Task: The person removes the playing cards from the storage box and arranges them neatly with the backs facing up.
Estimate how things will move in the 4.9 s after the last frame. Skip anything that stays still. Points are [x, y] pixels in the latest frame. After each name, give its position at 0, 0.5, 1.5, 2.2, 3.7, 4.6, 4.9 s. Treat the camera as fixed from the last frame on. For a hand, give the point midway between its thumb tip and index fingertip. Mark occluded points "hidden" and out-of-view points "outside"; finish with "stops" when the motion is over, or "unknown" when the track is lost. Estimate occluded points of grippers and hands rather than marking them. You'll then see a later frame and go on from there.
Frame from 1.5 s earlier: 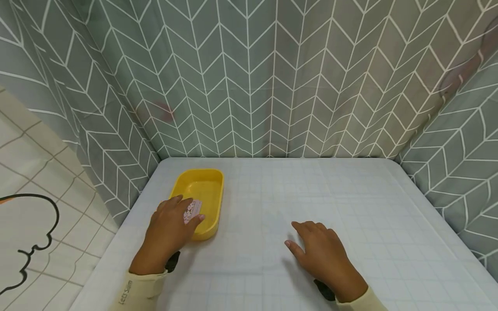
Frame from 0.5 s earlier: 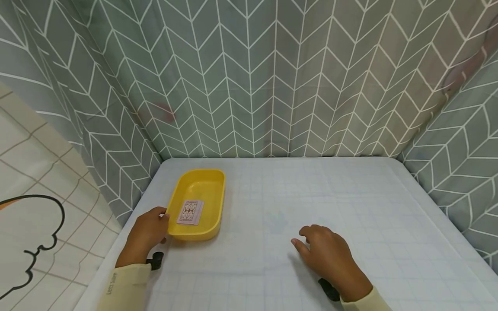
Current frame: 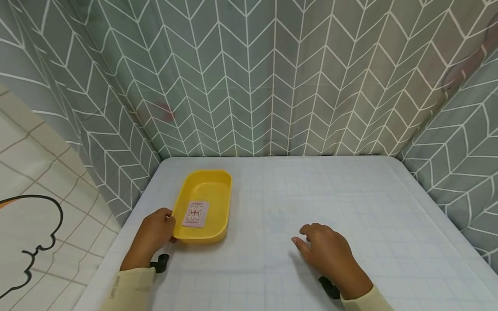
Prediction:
yellow plastic tray: [203, 206] [216, 212] [230, 220] stops
red-backed playing card: [195, 213] [206, 220] [219, 227] [219, 228] [220, 229] [223, 222] [224, 214]
left hand: [169, 218] [183, 227] [197, 235] stops
right hand: [297, 241] [295, 240] [282, 231] [231, 204] [221, 237] [227, 224] [228, 217]

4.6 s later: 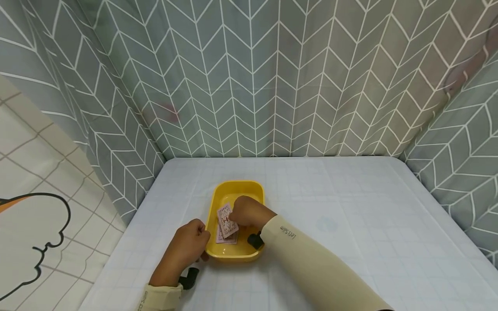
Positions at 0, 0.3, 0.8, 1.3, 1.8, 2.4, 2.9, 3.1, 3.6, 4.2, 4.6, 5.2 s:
red-backed playing card: [227, 220] [228, 213] [264, 194] [280, 207] [279, 212] stops
red-backed playing card: [226, 233] [226, 233] [226, 233] [226, 233] [226, 233] [226, 233] [226, 233] [226, 233] [225, 231] [231, 228] [226, 226] [229, 213]
right hand: [231, 223] [232, 215] [270, 198] [287, 211] [286, 217] [255, 201] [222, 217] [222, 226] [225, 235] [230, 232] [227, 227] [233, 217]

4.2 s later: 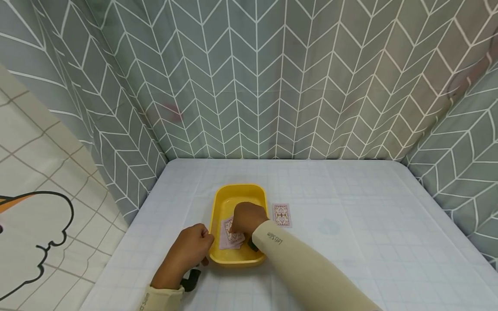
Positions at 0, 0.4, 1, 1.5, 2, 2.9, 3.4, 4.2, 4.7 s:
red-backed playing card: [234, 230] [229, 227] [233, 215] [262, 195] [293, 195] [306, 216] stops
right hand: [233, 233] [230, 229] [236, 218] [265, 195] [297, 198] [313, 218] [313, 216] [270, 194] [245, 205]

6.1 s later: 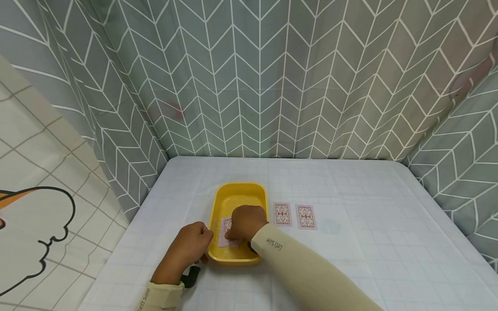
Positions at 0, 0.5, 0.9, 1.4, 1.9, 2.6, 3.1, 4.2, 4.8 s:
red-backed playing card: [231, 229] [229, 225] [234, 214] [258, 199] [285, 191] [318, 204] [331, 214] stops
right hand: [231, 238] [232, 231] [236, 218] [262, 203] [292, 197] [324, 209] [337, 219] [340, 216] [321, 190]

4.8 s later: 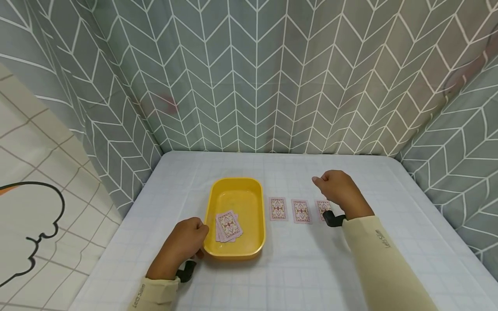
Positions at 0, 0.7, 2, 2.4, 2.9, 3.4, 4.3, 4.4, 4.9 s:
red-backed playing card: [229, 225] [229, 225] [229, 225] [230, 226] [229, 223] [232, 212] [302, 189] [308, 189] [336, 196]
right hand: [317, 186] [282, 182] [227, 228] [229, 234] [231, 226] [234, 213] [308, 193] [315, 193] [343, 201]

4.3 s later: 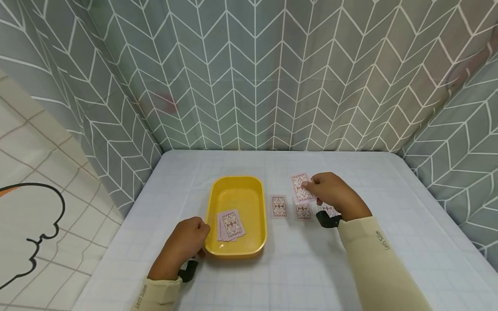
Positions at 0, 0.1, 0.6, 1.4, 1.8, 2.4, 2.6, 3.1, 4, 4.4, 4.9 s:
red-backed playing card: [303, 187] [309, 187] [337, 194] [352, 207] stops
right hand: [308, 191] [316, 191] [344, 199] [360, 210] [360, 212] [359, 210] [355, 204] [327, 187] [273, 193] [238, 201] [227, 219]

